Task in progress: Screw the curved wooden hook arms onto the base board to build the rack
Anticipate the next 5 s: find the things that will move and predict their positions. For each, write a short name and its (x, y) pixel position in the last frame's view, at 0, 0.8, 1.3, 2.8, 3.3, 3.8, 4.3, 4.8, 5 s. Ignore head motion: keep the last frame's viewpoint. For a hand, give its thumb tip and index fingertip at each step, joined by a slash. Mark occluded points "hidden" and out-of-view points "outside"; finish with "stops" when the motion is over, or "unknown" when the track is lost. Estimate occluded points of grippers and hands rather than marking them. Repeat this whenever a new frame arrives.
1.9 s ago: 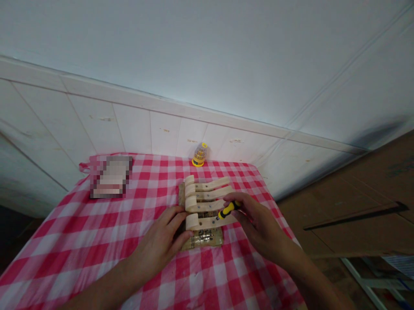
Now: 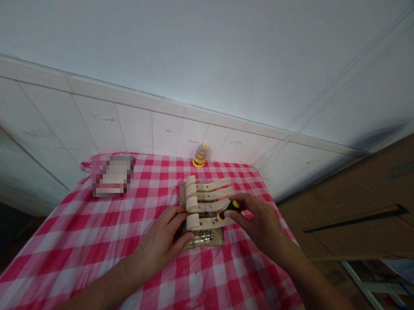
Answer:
wooden rack with curved hook arms: (204, 210) (204, 211) (203, 211) (206, 212) (201, 206) (188, 224) (188, 226) (197, 229) (195, 231)
yellow and black screwdriver: (226, 211) (256, 222) (253, 228) (255, 247) (250, 257) (230, 266) (231, 266) (260, 230) (224, 224)
left hand: (191, 230)/(192, 219) (192, 235)/(191, 216) (191, 235)/(192, 218) (192, 227)/(194, 221) (193, 204)/(190, 204) (176, 224)/(176, 223) (177, 231)/(174, 232) (182, 246)/(179, 229) (181, 248)/(179, 230)
right hand: (226, 208)/(228, 203) (247, 211)/(245, 211) (241, 218)/(235, 211) (236, 234)/(233, 225) (227, 235)/(223, 219) (211, 241)/(209, 217) (209, 242)/(209, 221) (262, 217)/(261, 202) (219, 215)/(226, 204)

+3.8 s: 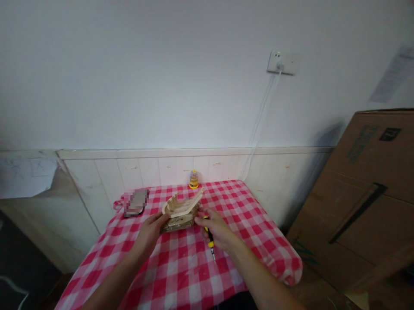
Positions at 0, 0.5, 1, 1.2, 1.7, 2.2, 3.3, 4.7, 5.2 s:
wooden rack with curved hook arms: (180, 214) (181, 216) (191, 224) stops
yellow and black screwdriver: (210, 237) (211, 239) (219, 205) (199, 208) (196, 209) (197, 208) (195, 207) (193, 203) (193, 200)
left hand: (173, 213)/(174, 216) (173, 216)/(173, 223) (180, 234)/(179, 227) stops
right hand: (192, 218)/(195, 211) (193, 221)/(196, 214) (215, 195)/(219, 190) (195, 202)/(200, 196) (194, 203)/(196, 199) (196, 206)/(193, 204) (193, 205)/(191, 203) (187, 204)/(189, 203) (186, 199)/(189, 197)

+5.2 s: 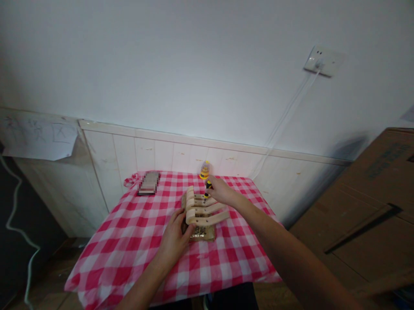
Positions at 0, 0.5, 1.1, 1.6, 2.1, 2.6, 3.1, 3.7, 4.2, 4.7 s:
wooden rack with curved hook arms: (201, 214) (201, 212) (192, 206) (190, 207) (189, 207) (202, 216) (201, 218) (200, 217) (201, 218) (196, 208)
yellow and black screwdriver: (208, 189) (215, 181) (210, 221) (207, 220) (207, 220) (222, 197) (215, 200) (214, 200) (215, 201) (243, 181)
left hand: (193, 221)/(192, 214) (192, 218)/(191, 212) (185, 205)/(185, 206) (184, 206)/(182, 207) (184, 205)/(183, 207) (192, 221)/(191, 216) (191, 223)/(191, 216) (191, 224)/(190, 216) (191, 223)/(190, 217) (187, 209)/(188, 210)
right hand: (201, 187)/(203, 186) (213, 179)/(214, 176) (206, 208)/(204, 205) (202, 207)/(200, 205) (203, 208)/(202, 206) (221, 194)/(221, 183) (213, 200)/(212, 198) (213, 200)/(212, 197) (211, 199)/(215, 199) (243, 173)/(244, 177)

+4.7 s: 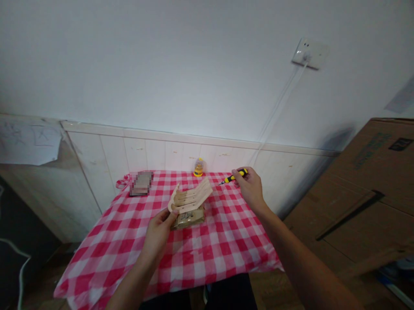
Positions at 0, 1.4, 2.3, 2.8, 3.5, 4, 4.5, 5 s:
wooden rack with curved hook arms: (189, 205) (196, 214) (196, 216) (196, 216) (196, 216) (196, 214) (185, 206) (181, 206)
yellow and black screwdriver: (234, 177) (212, 189) (206, 192) (207, 191) (205, 193) (210, 185) (222, 197) (233, 208)
left hand: (180, 207)/(181, 208) (187, 220)/(185, 215) (186, 222)/(185, 216) (186, 222)/(186, 215) (186, 223)/(185, 216) (187, 219)/(186, 215) (175, 208)/(175, 205) (169, 210)/(172, 207)
right hand: (234, 168)/(236, 172) (209, 186)/(211, 182) (205, 193)/(201, 188) (207, 190)/(203, 185) (207, 192)/(201, 188) (210, 184)/(210, 181) unknown

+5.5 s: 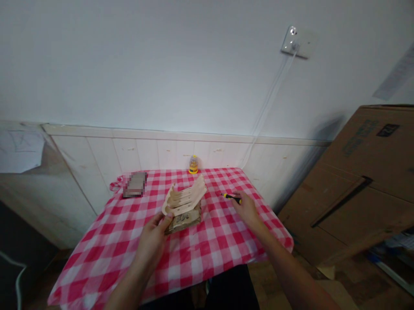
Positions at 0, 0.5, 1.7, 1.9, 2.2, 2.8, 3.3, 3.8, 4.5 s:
wooden rack with curved hook arms: (184, 208) (192, 213) (192, 213) (192, 214) (191, 210) (181, 202) (179, 206) stops
yellow and black screwdriver: (232, 197) (207, 193) (203, 195) (202, 195) (229, 177) (224, 200) stops
left hand: (175, 210)/(175, 210) (183, 221)/(180, 214) (182, 222)/(181, 215) (182, 222)/(180, 215) (180, 216)/(179, 212) (171, 206)/(170, 205) (170, 208)/(170, 206) stops
right hand: (231, 197)/(232, 195) (206, 191)/(206, 184) (202, 193)/(201, 190) (202, 193)/(202, 190) (224, 178)/(227, 177) (221, 198)/(222, 200) (195, 200)/(195, 192) (193, 201)/(194, 195) (194, 206)/(195, 196)

